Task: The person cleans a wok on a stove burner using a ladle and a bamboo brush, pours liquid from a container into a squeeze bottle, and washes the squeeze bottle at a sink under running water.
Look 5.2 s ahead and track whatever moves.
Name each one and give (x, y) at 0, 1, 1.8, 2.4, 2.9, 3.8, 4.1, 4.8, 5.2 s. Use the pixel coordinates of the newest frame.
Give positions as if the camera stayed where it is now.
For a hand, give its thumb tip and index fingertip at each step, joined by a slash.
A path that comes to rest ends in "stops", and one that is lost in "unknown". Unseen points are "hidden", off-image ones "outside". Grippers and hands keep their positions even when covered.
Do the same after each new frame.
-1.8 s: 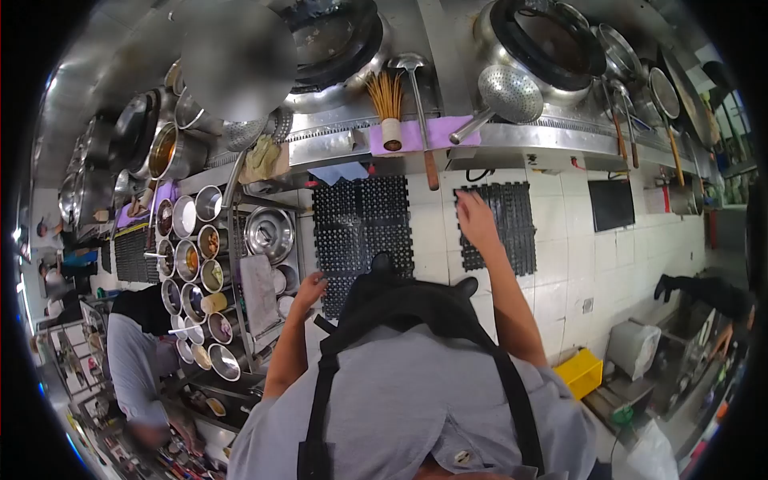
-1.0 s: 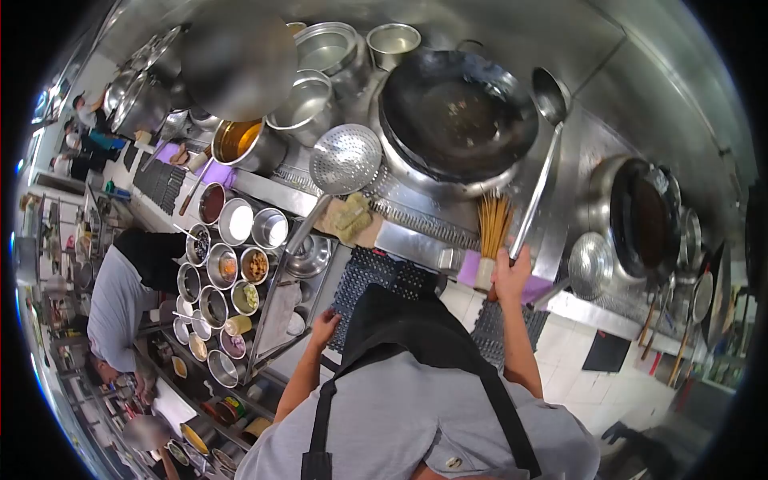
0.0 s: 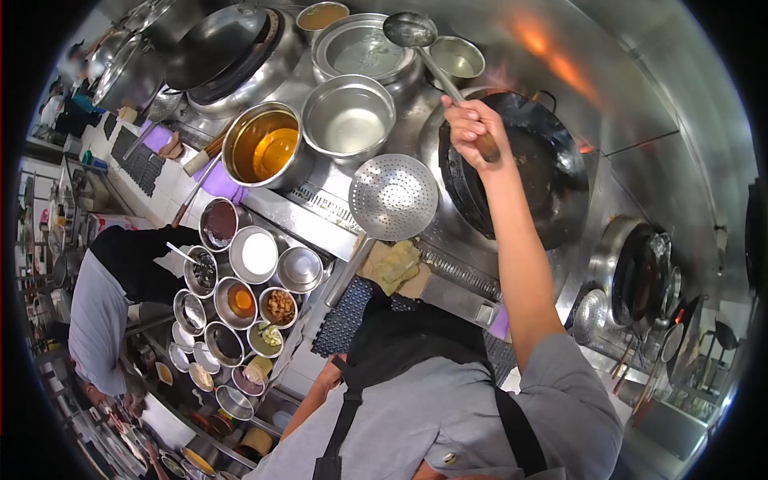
long steel ladle with wooden grip: (442, 79) (586, 302) (570, 314) stops
bamboo wok brush: (523, 306) (523, 306) (523, 293) (538, 310) (516, 159) (563, 154) (512, 202) (572, 297) (568, 318)
black wok with loop handles: (528, 168) (528, 168) (528, 168) (528, 168) (528, 168) (535, 174) (550, 182) (531, 189) (536, 192)
left hand: (347, 359)/(350, 359) (395, 369)/(397, 362) (411, 349)/(414, 343) (393, 359)/(397, 353) (410, 326)/(404, 323) (520, 257)/(518, 254) (473, 281)/(474, 269) (460, 187)/(447, 196) (470, 197)/(458, 213)
right hand: (463, 102)/(451, 98) (537, 350)/(546, 339) (507, 321)/(530, 302) (534, 338)/(539, 320) (525, 187)/(526, 169) (565, 186)/(572, 162) (525, 242)/(524, 212) (563, 338)/(573, 320) (558, 351)/(571, 336)

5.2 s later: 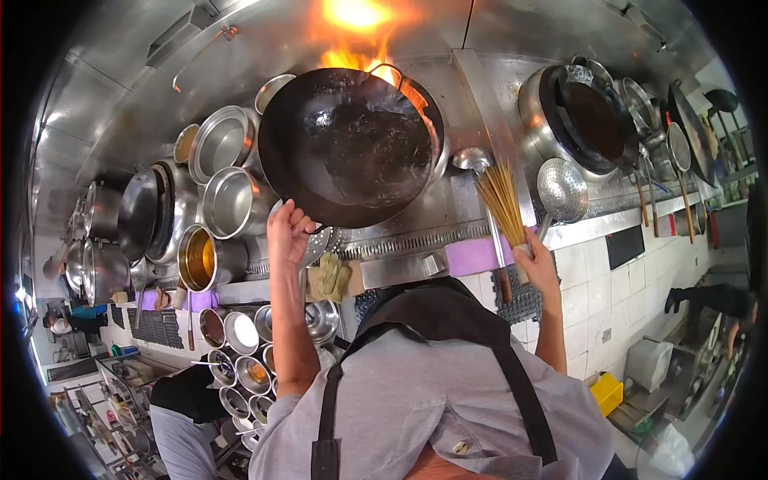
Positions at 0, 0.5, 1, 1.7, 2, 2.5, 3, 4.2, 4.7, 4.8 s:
long steel ladle with wooden grip: (491, 222) (491, 222) (491, 222) (488, 206) (499, 166) (222, 150) (212, 121) (481, 94) (230, 145) (228, 153)
bamboo wok brush: (506, 212) (464, 122) (429, 158) (461, 203) stops
black wok with loop handles: (346, 148) (346, 150) (350, 152) (371, 128) stops
left hand: (290, 199)/(285, 217) (313, 221)/(315, 242) (318, 216)/(319, 234) (360, 187)/(366, 196) (378, 287)/(385, 287) (368, 374)/(363, 371) (364, 365)/(363, 365) (395, 200)/(391, 195) (322, 315)/(322, 302) (304, 327)/(305, 315)
right hand: (515, 250)/(524, 226) (467, 148)/(473, 132) (443, 198)/(452, 171) (497, 266)/(501, 251) (496, 254)/(498, 240) (248, 169)/(253, 169) (220, 108)/(217, 120) (494, 144)/(499, 127) (257, 164)/(259, 163) (245, 168)/(247, 170)

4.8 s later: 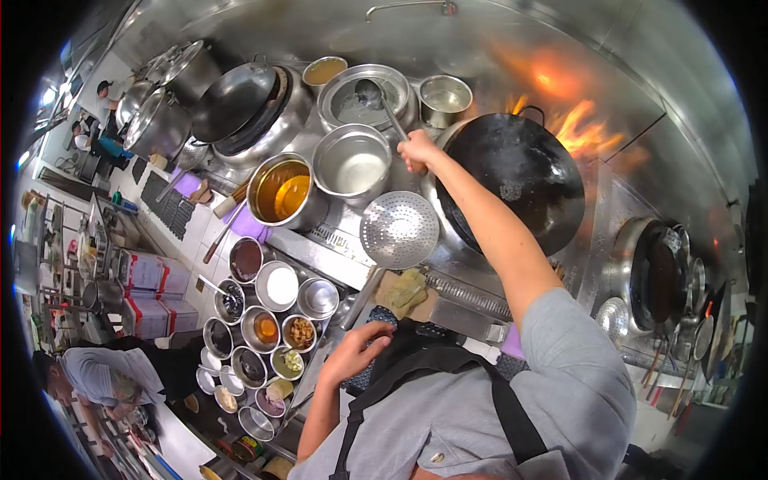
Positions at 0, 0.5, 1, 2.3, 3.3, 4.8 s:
long steel ladle with wooden grip: (394, 119) (467, 140) (562, 193) (560, 315) stops
left hand: (389, 340)/(392, 328) (398, 327)/(399, 310) (465, 365)/(467, 345) (471, 359)/(480, 344) (449, 359)/(447, 356) (303, 308)/(302, 305)
right hand: (400, 145)/(400, 148) (499, 177)/(480, 170) (571, 233)/(564, 226) (538, 360)/(553, 345) (539, 389)/(544, 377) (532, 410)/(533, 402)

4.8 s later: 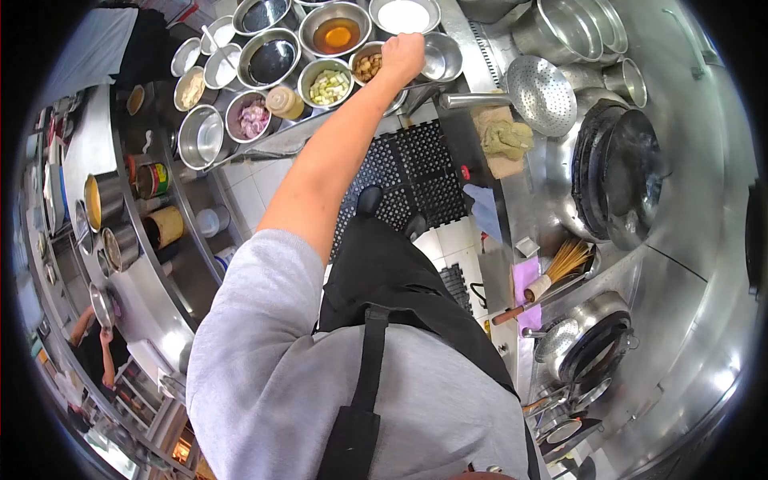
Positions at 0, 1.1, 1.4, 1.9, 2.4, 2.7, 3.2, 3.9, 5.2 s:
yellowish plastic squeeze bottle: (286, 103) (286, 103) (286, 103) (286, 103) (272, 110) (181, 236) (163, 320) (156, 321) (163, 321)
squeeze bottle nozzle cap: (278, 100) (278, 100) (278, 100) (278, 100) (266, 109) (169, 238) (153, 330) (145, 332) (156, 336)
left hand: (415, 50)/(414, 48) (399, 33)/(402, 38) (396, 29)/(396, 34) (372, 186)/(370, 191) (264, 286)/(258, 272) (213, 294)/(187, 278) (169, 303)/(160, 308) (158, 307)/(156, 316) (159, 302)/(159, 314)
right hand: (486, 346)/(489, 340) (442, 37)/(445, 38) (441, 41)/(439, 40) (348, 83)/(332, 58) (263, 126)/(250, 97) (180, 254)/(152, 230) (219, 267)/(204, 246) (287, 274)/(287, 270) (141, 183)/(138, 177)

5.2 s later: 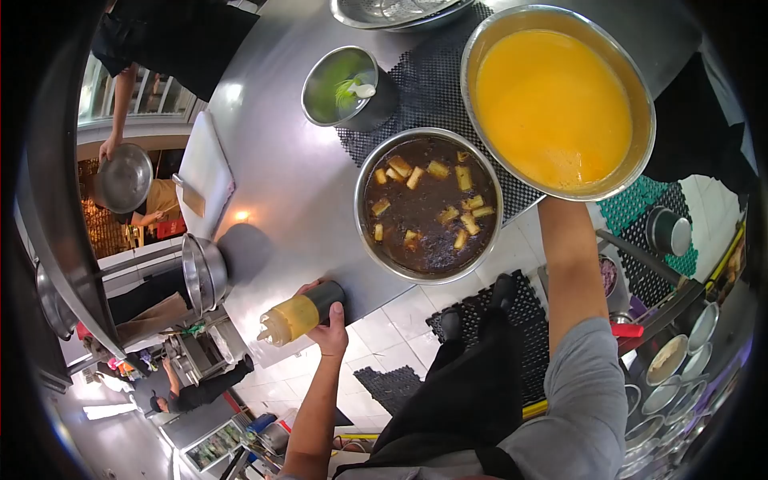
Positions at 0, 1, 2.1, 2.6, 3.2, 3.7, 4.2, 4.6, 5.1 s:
yellowish plastic squeeze bottle: (306, 311) (304, 314) (268, 322) (227, 359) (215, 364) (220, 351) (225, 350) (228, 352) (225, 357)
squeeze bottle nozzle cap: (275, 328) (276, 320) (279, 300) (236, 330) (201, 347) (206, 340) hidden hidden hidden
large clear bottle of dark sauce: hidden hidden (397, 397) (242, 260) (220, 243) stops
left hand: (337, 302)/(310, 286) (339, 301)/(314, 288) (306, 304)/(288, 296) (261, 352)/(248, 336) (249, 354)/(237, 338) (253, 331)/(238, 320) (253, 324)/(242, 311) (260, 327)/(248, 311) (264, 326)/(246, 306)
right hand: (525, 111)/(531, 96) (523, 179)/(526, 170) (406, 444)/(406, 435) (222, 322)/(226, 303) (205, 352)/(205, 339) (213, 349)/(210, 330) (235, 350)/(225, 334) (241, 349)/(232, 341) (229, 356)/(225, 352)

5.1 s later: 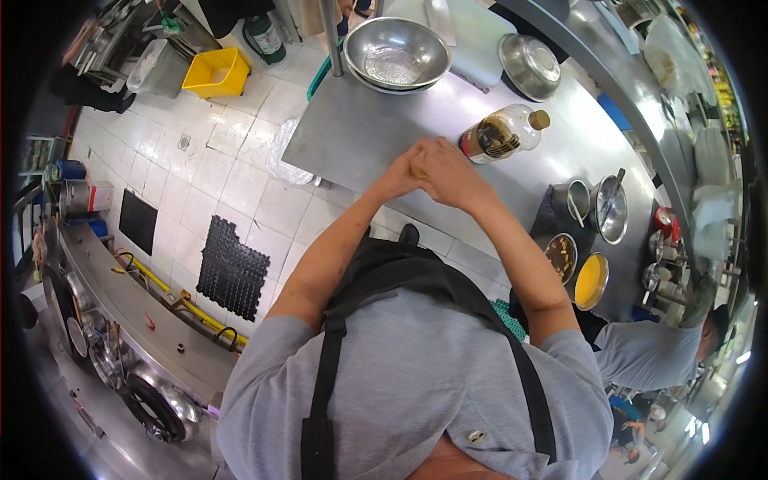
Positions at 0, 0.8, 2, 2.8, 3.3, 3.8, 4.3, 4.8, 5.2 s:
yellowish plastic squeeze bottle: (418, 165) (424, 170) (443, 160) (466, 151) (466, 151) (466, 151) (466, 151) (446, 153) (441, 157)
squeeze bottle nozzle cap: hidden hidden hidden (486, 192) (507, 189) (507, 189) (507, 189) hidden hidden
large clear bottle of dark sauce: (502, 133) (502, 133) (502, 133) (502, 133) (502, 133) (503, 131) (494, 126) (501, 155) (492, 222)
left hand: (433, 180)/(434, 150) (438, 180)/(436, 153) (442, 177)/(445, 152) (414, 170)/(412, 130) (528, 143)/(528, 105) (523, 140)/(520, 101) (435, 180)/(427, 132) (435, 169)/(433, 144) (424, 170)/(430, 146)
right hand: (424, 172)/(423, 164) (426, 173)/(429, 164) (449, 166)/(434, 148) (480, 197)/(489, 189) (534, 115)/(542, 112) (526, 119)/(540, 114) (504, 136)/(504, 142) (527, 147)/(524, 160) (493, 199)/(502, 206)

